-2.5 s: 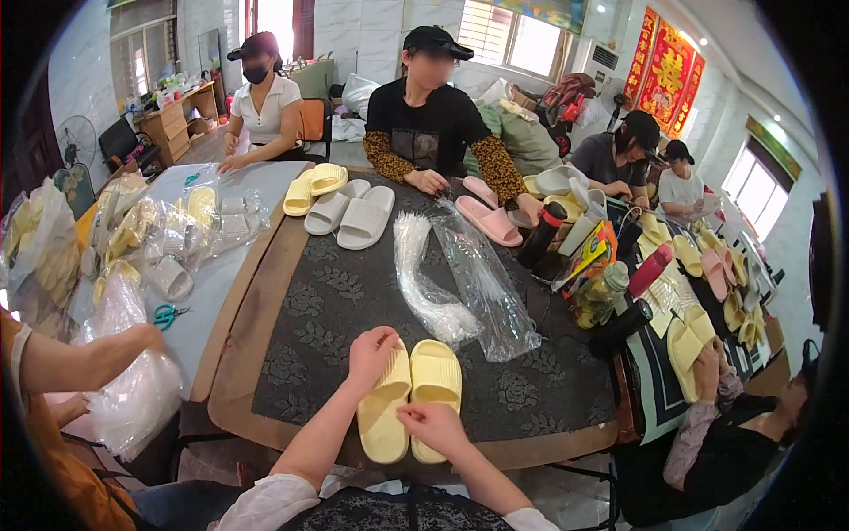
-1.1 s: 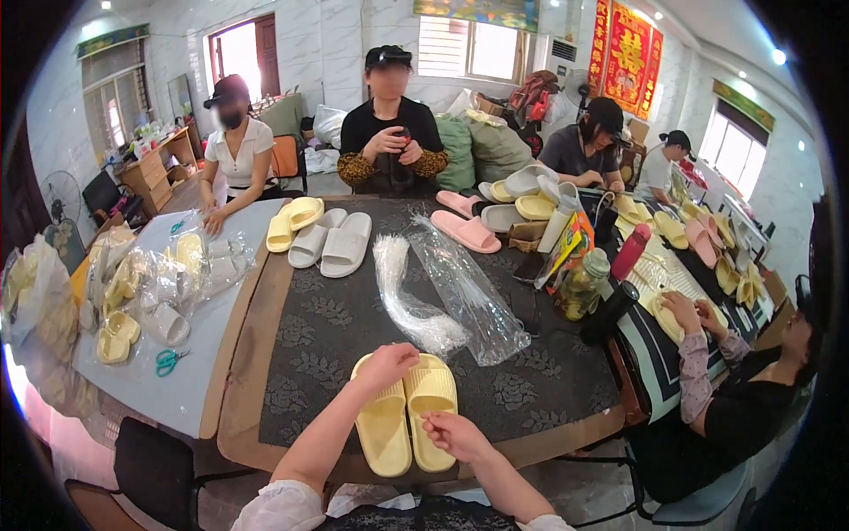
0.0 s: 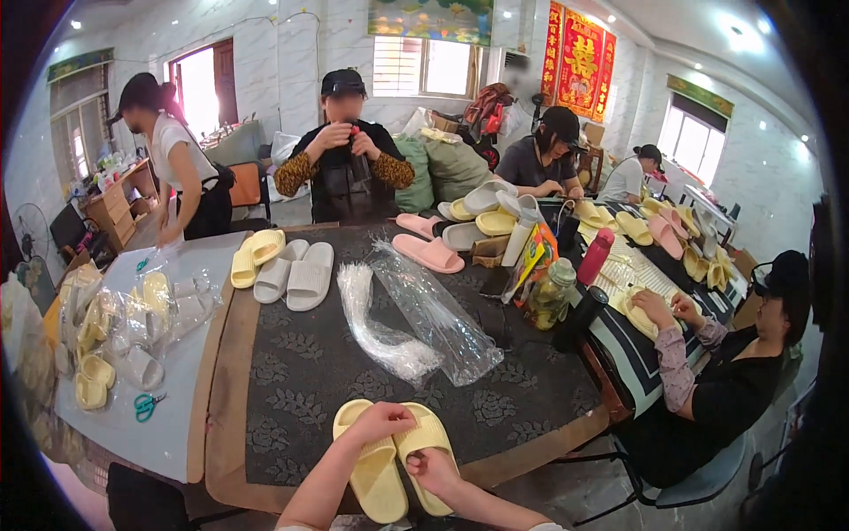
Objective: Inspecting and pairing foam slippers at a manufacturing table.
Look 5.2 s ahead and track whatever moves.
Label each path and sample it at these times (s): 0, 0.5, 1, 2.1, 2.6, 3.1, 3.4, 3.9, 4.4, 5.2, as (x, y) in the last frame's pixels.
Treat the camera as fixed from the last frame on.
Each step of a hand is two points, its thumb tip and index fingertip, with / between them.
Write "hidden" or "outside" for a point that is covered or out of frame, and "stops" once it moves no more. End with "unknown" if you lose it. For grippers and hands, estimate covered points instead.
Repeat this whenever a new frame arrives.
left hand: (413, 424)/(412, 425) (411, 413)/(410, 412) (378, 389)/(382, 388) (375, 389)/(379, 386) (379, 391)/(382, 391) (383, 398)/(383, 400) stops
right hand: (415, 446)/(412, 444) (423, 455)/(413, 443) (416, 409)/(417, 399) (392, 397)/(392, 394) (392, 398)/(393, 397) stops

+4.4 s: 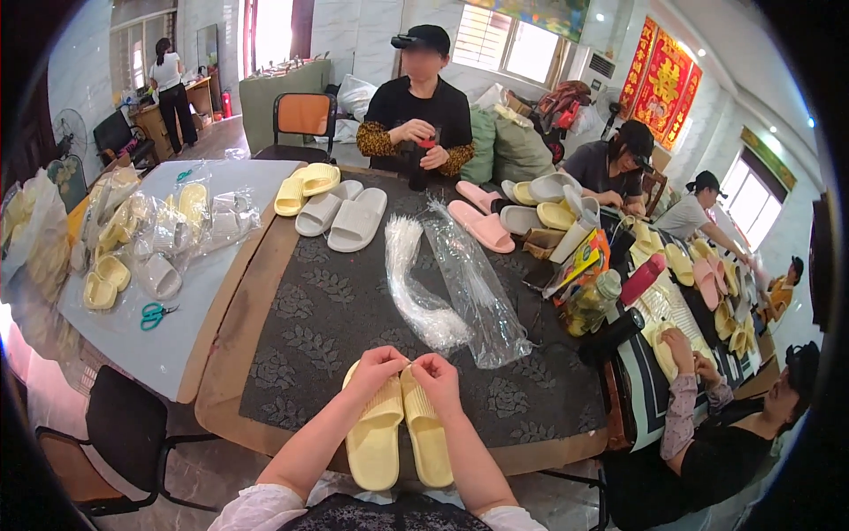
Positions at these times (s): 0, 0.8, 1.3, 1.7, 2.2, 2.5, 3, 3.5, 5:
pair of yellow foam slippers: (399, 425) (399, 425) (399, 425) (399, 425) (399, 425) (399, 425) (402, 424) (463, 421) (574, 404)
thin clear plastic tie: (410, 362) (409, 364) (410, 357) (410, 361) (405, 364) (406, 356) (395, 354) hidden hidden
left hand: (404, 363)/(405, 366) (406, 363)/(407, 367) (407, 356)/(409, 360) (408, 360)/(410, 363) (405, 361)/(407, 365) (402, 353)/(405, 354) (383, 344)/(387, 344) (360, 351)/(366, 347) (328, 224)/(334, 222)
right hand: (414, 366)/(415, 366) (413, 367)/(412, 369) (414, 361)/(414, 361) (414, 364)/(414, 364) (409, 367)/(409, 366) (414, 361)/(415, 360) (395, 447)/(422, 441) (471, 433)/(480, 432) (464, 414)/(465, 411)

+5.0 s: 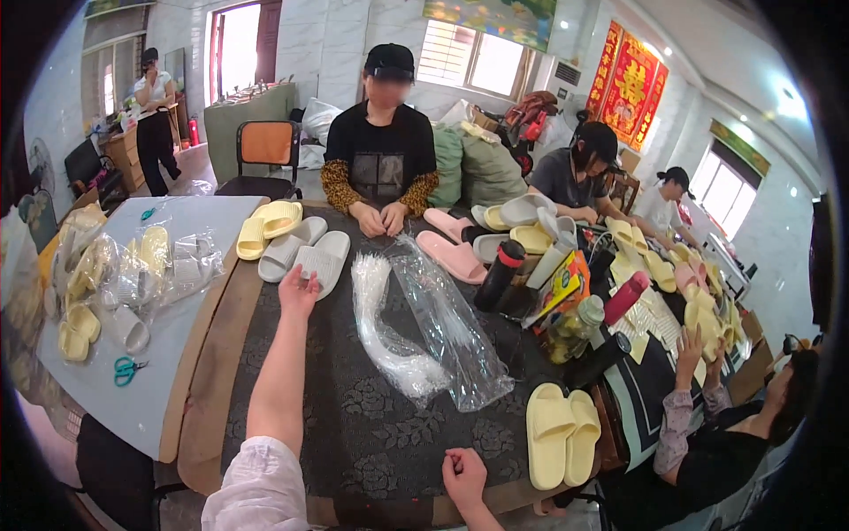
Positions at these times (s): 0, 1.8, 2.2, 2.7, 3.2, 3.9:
pair of grey foam slippers: (306, 258) (368, 463) (387, 470) stops
left hand: (294, 269)/(299, 265) (338, 416)/(318, 427) (380, 427)/(362, 427) (388, 409)/(389, 409) (383, 402)/(381, 397) (390, 402)/(390, 399)
right hand: (449, 459)/(450, 456) (414, 476)/(434, 472) (437, 487)/(456, 482) (409, 401)/(414, 390) (413, 397)/(413, 391) (405, 404)/(404, 401)

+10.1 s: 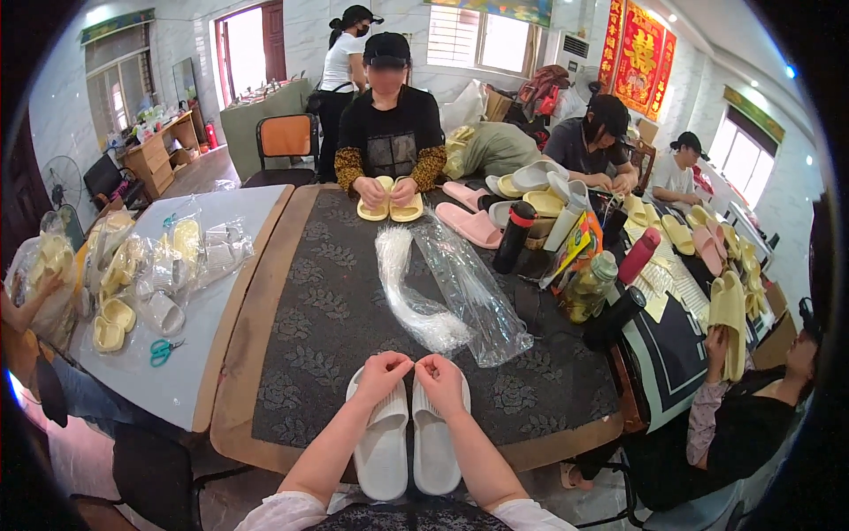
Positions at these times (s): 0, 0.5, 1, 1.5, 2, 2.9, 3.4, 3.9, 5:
pair of grey foam slippers: (409, 433) (409, 433) (409, 433) (413, 429) (417, 441) (572, 404) (570, 402) (569, 397) (447, 412)
left hand: (410, 364)/(408, 363) (408, 361)/(407, 359) (403, 356)/(404, 357) (393, 347)/(396, 348) (398, 361)/(403, 361) (374, 370)/(377, 366) (372, 371)/(375, 368) (378, 372)/(382, 368) (378, 376)/(382, 351)
right hand: (419, 366)/(420, 367) (418, 365)/(420, 366) (415, 362)/(419, 359) (413, 444)/(442, 435) (408, 443)/(429, 441) (575, 403)/(585, 407) (584, 393)/(600, 389) (540, 349)/(553, 329) (462, 415)/(475, 412)

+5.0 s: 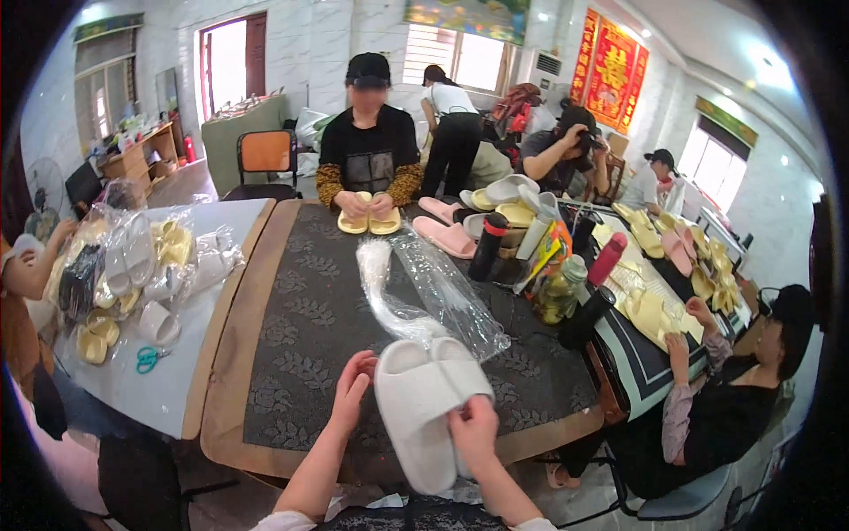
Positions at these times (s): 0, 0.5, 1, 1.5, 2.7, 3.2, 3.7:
pair of grey foam slippers: (435, 409) (397, 423) (398, 425) (399, 424) (564, 401) (563, 390) (557, 391)
left hand: (368, 375)/(370, 353) (375, 397)/(364, 379) (397, 394)/(392, 378) (399, 390)/(397, 379) (374, 388)/(373, 387) (377, 394)/(377, 391) (380, 397)/(379, 395)
right hand: (449, 411)/(462, 407) (388, 438)/(408, 416) (394, 437)/(407, 417) (400, 433)/(409, 416) (560, 400)/(572, 401) (564, 391)/(577, 392) (540, 243)/(532, 247)

